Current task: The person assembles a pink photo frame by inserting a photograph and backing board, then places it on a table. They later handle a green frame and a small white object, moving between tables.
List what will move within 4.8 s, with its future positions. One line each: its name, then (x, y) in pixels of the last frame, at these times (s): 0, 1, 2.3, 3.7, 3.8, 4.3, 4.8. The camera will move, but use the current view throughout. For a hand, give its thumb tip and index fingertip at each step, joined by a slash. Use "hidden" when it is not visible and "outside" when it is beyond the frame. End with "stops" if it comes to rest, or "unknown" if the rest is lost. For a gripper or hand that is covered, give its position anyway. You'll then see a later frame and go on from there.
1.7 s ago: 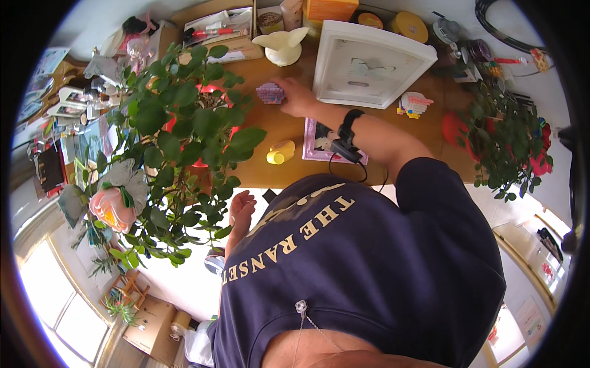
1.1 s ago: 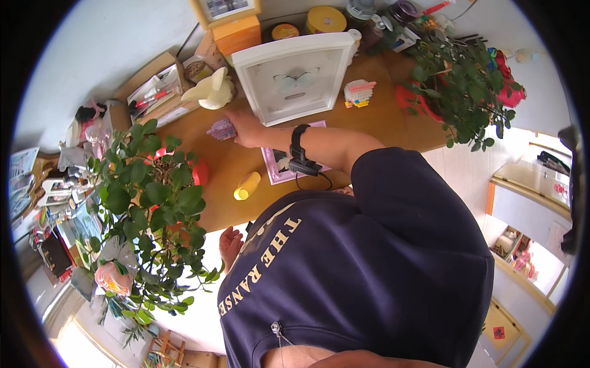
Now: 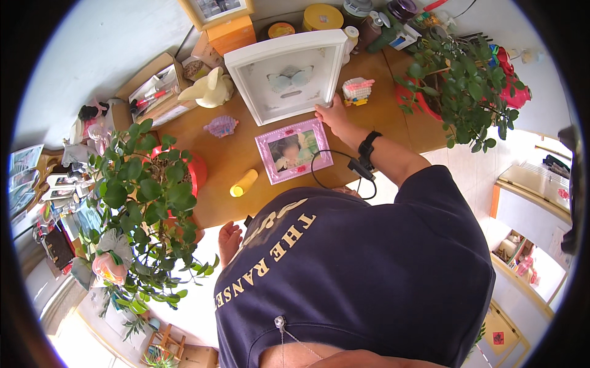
white butterfly display frame: (289, 78) (284, 65) (281, 75) (288, 68) stops
right hand: (315, 105)/(322, 97) (314, 98)/(319, 91) (319, 94)/(318, 86) (317, 127)/(319, 114) (315, 126)/(319, 114) (313, 126)/(313, 119) (319, 127)/(315, 123)

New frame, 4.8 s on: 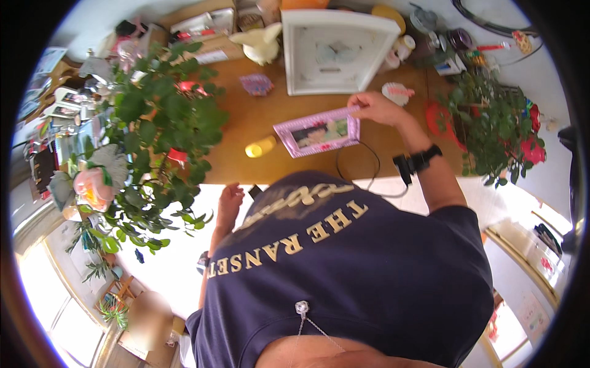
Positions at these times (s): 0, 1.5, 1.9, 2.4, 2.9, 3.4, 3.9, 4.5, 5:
pink photo frame: (319, 132) (185, 2) (186, 5) (181, 4) stops
yellow bottle: (261, 146) (261, 146) (261, 146) (261, 146) (261, 146) (258, 132) (231, 33) (194, 24) (214, 34)
left hand: (241, 194)/(238, 184) (244, 206)/(239, 198) (241, 204)/(236, 196) (241, 203)/(236, 194) (241, 205)/(238, 197) (239, 203)/(236, 195) (242, 200)/(239, 191) (243, 205)/(239, 197) (243, 205)/(240, 199)
right hand: (353, 116)/(350, 111) outside outside outside (265, 123)/(248, 107) (258, 139)/(253, 123) (224, 37)/(228, 16) (187, 27)/(170, 17) (199, 35)/(185, 31)

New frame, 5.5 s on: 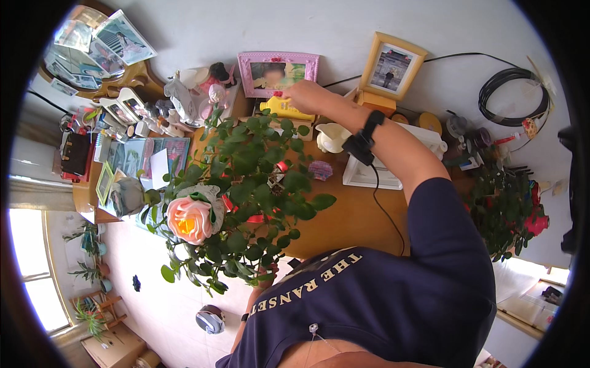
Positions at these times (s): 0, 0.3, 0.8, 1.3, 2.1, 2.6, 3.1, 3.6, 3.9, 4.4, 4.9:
left hand: (275, 266)/(272, 261) (275, 268)/(271, 259) (269, 302)/(264, 297) (256, 304)/(253, 300) (213, 322)/(212, 316) (169, 293)/(169, 287) (133, 242)/(134, 238) (112, 204)/(115, 208) (113, 201)/(115, 204) (113, 201)/(114, 201) (116, 210)/(118, 208)
right hand: (291, 105)/(286, 102) (336, 153)/(331, 144) (340, 257)/(336, 248) (285, 302)/(278, 294) (195, 305)/(189, 298) (162, 257)/(159, 249) (157, 233)/(157, 224) (139, 229)/(141, 220) (138, 228)/(140, 218) (143, 229)/(144, 218) (127, 200)/(138, 193)

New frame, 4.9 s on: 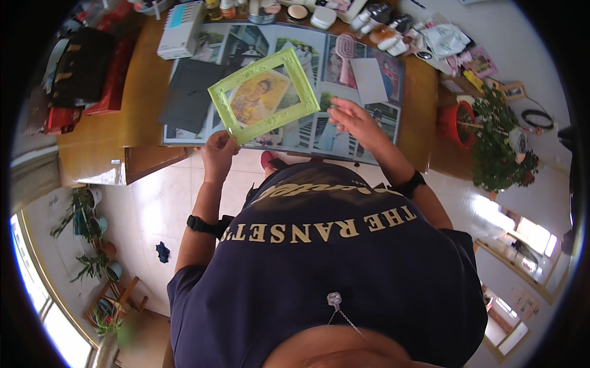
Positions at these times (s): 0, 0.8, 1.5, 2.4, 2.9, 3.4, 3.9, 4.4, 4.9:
green photo frame: (264, 96) (324, 117) (323, 115) stops
clear frame pane: (264, 96) (321, 117) (321, 115) (318, 116) (298, 118) (271, 128) (263, 131) (263, 132) (270, 134)
left hand: (231, 137)/(231, 134) (283, 140)/(281, 137) (285, 138)/(279, 134) (282, 129)/(283, 131) (248, 137)/(251, 136) (231, 148)/(234, 147) (228, 161)/(233, 160) (231, 160)/(235, 160) (235, 162)/(240, 161)
right hand: (334, 113)/(330, 104) (340, 118)/(345, 123) (344, 119)/(343, 115) (348, 120)/(351, 112) (336, 108)/(337, 97) (310, 105)/(297, 104) (294, 115)/(289, 98) (296, 111)/(293, 95) (305, 116)/(301, 97)

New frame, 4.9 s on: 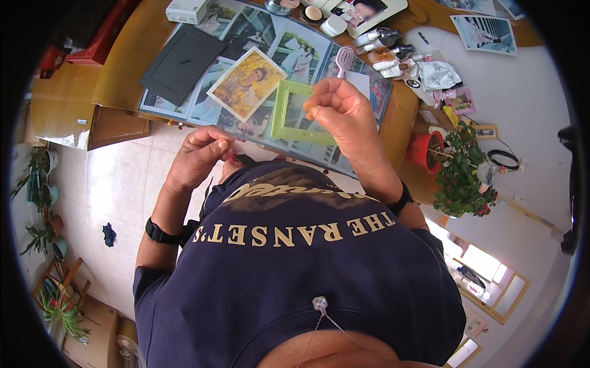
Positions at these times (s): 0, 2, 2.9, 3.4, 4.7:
clear frame pane: (270, 120) (319, 161) hidden hidden (330, 338)
left hand: (223, 142)/(228, 143) (278, 157)/(278, 160) (359, 281)/(358, 282) (369, 297)/(369, 298) (338, 333)/(338, 332)
right hand: (313, 110)/(313, 91) (336, 185)/(337, 172) (310, 303)/(309, 297) (320, 315)/(318, 312) (315, 336)/(312, 334)

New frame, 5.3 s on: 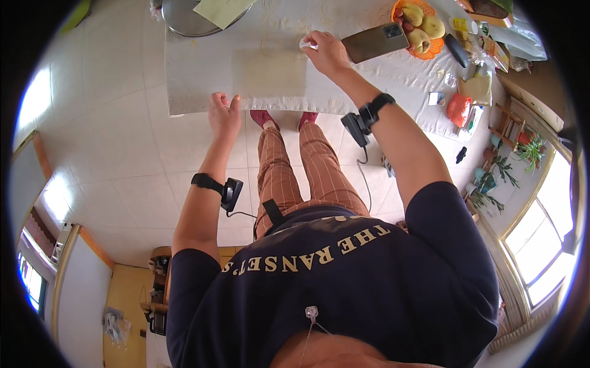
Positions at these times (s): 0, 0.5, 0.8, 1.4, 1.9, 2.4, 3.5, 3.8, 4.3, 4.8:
crumpled white tissue: (307, 43) (272, 62) (287, 69) (263, 74) (245, 80) hidden (279, 60) (268, 60) (240, 58) (242, 99)
left hand: (236, 95)/(224, 95) (236, 63)/(236, 63) (237, 64)/(236, 65) (238, 64)/(238, 65) (236, 62)/(236, 63) (234, 62)/(233, 64) (276, 65)/(276, 62) (269, 62)/(268, 62) (243, 63)/(243, 63) (239, 102)/(237, 102)
right hand: (306, 48)/(308, 45) (275, 54)/(276, 53) (296, 72)/(293, 70) (270, 92)/(270, 91) (254, 96)/(251, 93) (307, 101)/(304, 100) (294, 80)/(294, 75) stops

